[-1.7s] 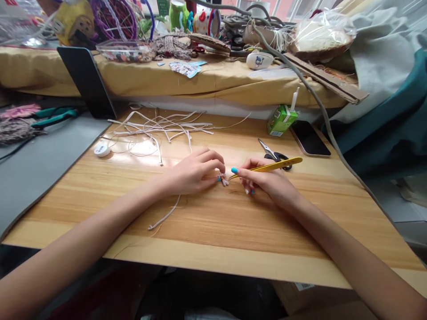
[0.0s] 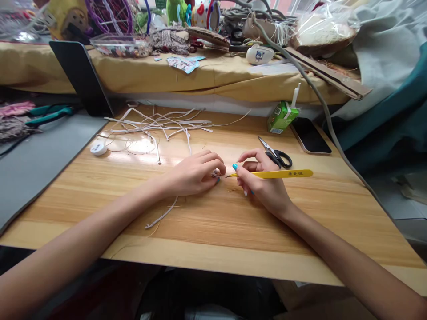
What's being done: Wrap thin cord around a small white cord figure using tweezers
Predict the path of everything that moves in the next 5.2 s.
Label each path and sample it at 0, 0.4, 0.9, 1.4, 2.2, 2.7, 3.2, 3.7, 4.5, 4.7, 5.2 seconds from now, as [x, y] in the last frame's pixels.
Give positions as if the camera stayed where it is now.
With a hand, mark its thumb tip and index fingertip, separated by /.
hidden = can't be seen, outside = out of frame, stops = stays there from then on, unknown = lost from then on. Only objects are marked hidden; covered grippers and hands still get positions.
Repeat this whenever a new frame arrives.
yellow tweezers: [270, 174] [263, 167] [262, 166] [259, 168] [261, 173] [268, 188] [270, 203] [262, 177] [267, 173] [268, 173] [271, 175]
small white cord figure: [219, 175] [220, 172] [221, 175] [220, 176] [221, 172] [221, 169] [225, 163] [227, 174] [230, 173] stops
left hand: [215, 176]/[223, 176] [213, 170]/[224, 160] [217, 173]/[221, 172] [215, 173]/[221, 173] [220, 175]/[220, 176] [217, 167]/[219, 166] [219, 173]/[223, 171] [221, 175]/[225, 175] [220, 179]/[227, 174] [220, 182]/[225, 179] [224, 181]/[229, 180]
right hand: [236, 166]/[240, 162] [231, 171]/[237, 170] [229, 171]/[235, 174] [227, 173]/[234, 176] [229, 171]/[236, 179] [234, 173]/[239, 182] [238, 177]/[243, 189] [230, 166]/[229, 178] [233, 172]/[236, 182] [233, 176]/[237, 185] [235, 177]/[237, 185]

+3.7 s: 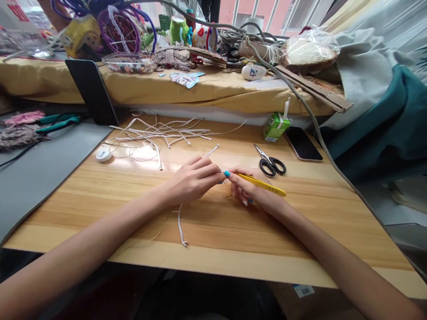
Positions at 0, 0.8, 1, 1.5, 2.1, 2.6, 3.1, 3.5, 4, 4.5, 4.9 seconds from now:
yellow tweezers: [257, 182] [261, 179] [262, 179] [265, 181] [263, 181] [261, 180] [258, 183] [260, 180] [261, 180] [259, 180] [276, 143]
small white cord figure: [225, 180] [228, 179] [229, 180] [230, 181] [228, 180] [227, 176] [227, 179] [225, 174] [222, 170] [224, 169] [245, 125]
left hand: [219, 181]/[223, 180] [218, 184]/[225, 180] [218, 187]/[223, 184] [222, 186]/[227, 185] [220, 185]/[225, 184] [222, 187]/[225, 183] [222, 187]/[223, 183] [221, 180]/[220, 178] [221, 175]/[218, 170] [214, 162]/[214, 163] [209, 151]/[213, 157]
right hand: [227, 173]/[227, 183] [230, 178]/[233, 187] [231, 182]/[234, 190] [232, 182]/[234, 190] [231, 181]/[232, 190] [230, 177]/[233, 190] [228, 179]/[231, 190] [230, 173]/[230, 182] [229, 174]/[226, 183] [231, 173]/[221, 178] [261, 128]/[254, 138]

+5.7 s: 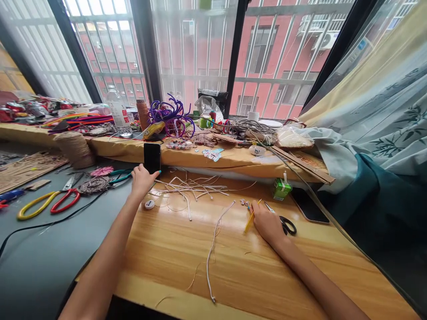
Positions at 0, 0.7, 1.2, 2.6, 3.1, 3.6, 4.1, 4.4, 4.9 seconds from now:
white cord with knotted ends: [211, 246] [211, 246] [211, 246] [247, 219] [274, 252] [230, 234] [228, 266] [239, 288] [215, 265]
left hand: [158, 175]/[145, 168] [160, 164]/[140, 163] unknown
right hand: [251, 206]/[252, 208] [250, 208]/[252, 209] [251, 208]/[251, 208] [259, 204]/[255, 204] [262, 203]/[260, 203] [257, 206]/[256, 202] [317, 319]/outside [231, 261]/[223, 261] [219, 219]/[212, 220]

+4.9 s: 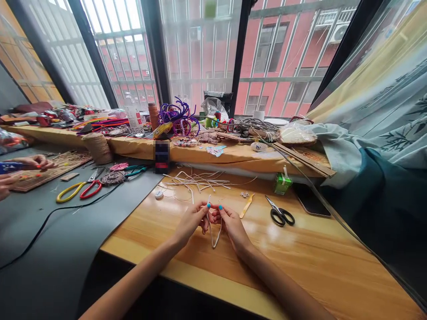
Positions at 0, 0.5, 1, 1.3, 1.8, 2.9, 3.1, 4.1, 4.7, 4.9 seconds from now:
white cord with knotted ends: [215, 245] [230, 243] [231, 240] [233, 241] [234, 235] [220, 217] [218, 216] [217, 217] [217, 208] [217, 213]
left hand: [212, 205]/[215, 209] [222, 207]/[219, 212] [220, 212]/[217, 217] [217, 204]/[219, 203] [215, 204]/[217, 209] [218, 210]/[216, 213] [213, 204]/[216, 213] [212, 208]/[216, 211] [212, 199]/[216, 207] [215, 203]/[215, 208]
right hand: [219, 204]/[214, 207] [219, 205]/[215, 204] [221, 206]/[216, 207] [221, 206]/[217, 208] [218, 208]/[215, 213] [221, 210]/[219, 218] [219, 208]/[219, 218] [219, 209]/[217, 216] [220, 206]/[217, 213] [219, 207]/[217, 210]

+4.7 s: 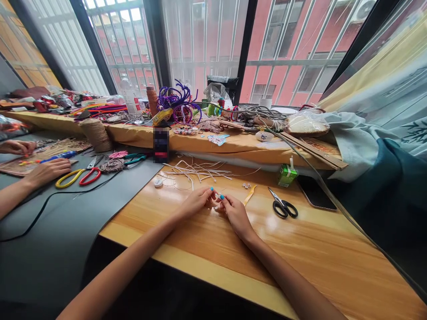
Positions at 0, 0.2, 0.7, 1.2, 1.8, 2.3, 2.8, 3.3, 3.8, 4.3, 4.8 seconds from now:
white cord with knotted ends: [218, 199] [217, 204] [213, 206] [229, 220] [216, 204] [212, 195] [210, 190] [210, 190] [210, 189] [219, 201] [220, 200]
left hand: [212, 189]/[216, 198] [215, 194]/[215, 198] [214, 196]/[214, 201] [216, 196]/[215, 203] [215, 198]/[214, 200] [201, 185]/[202, 188] [194, 180]/[195, 183] [195, 179]/[195, 182] [193, 181]/[195, 184] [214, 198]/[220, 195] [219, 197]/[220, 196]
right hand: [221, 197]/[217, 203] [220, 197]/[217, 201] [217, 201]/[213, 203] [217, 200]/[216, 205] [217, 201]/[215, 199] [219, 203]/[216, 203] [221, 196]/[222, 195] [221, 199]/[225, 199] [223, 199]/[224, 196] [219, 199]/[219, 198] [222, 193]/[220, 190]

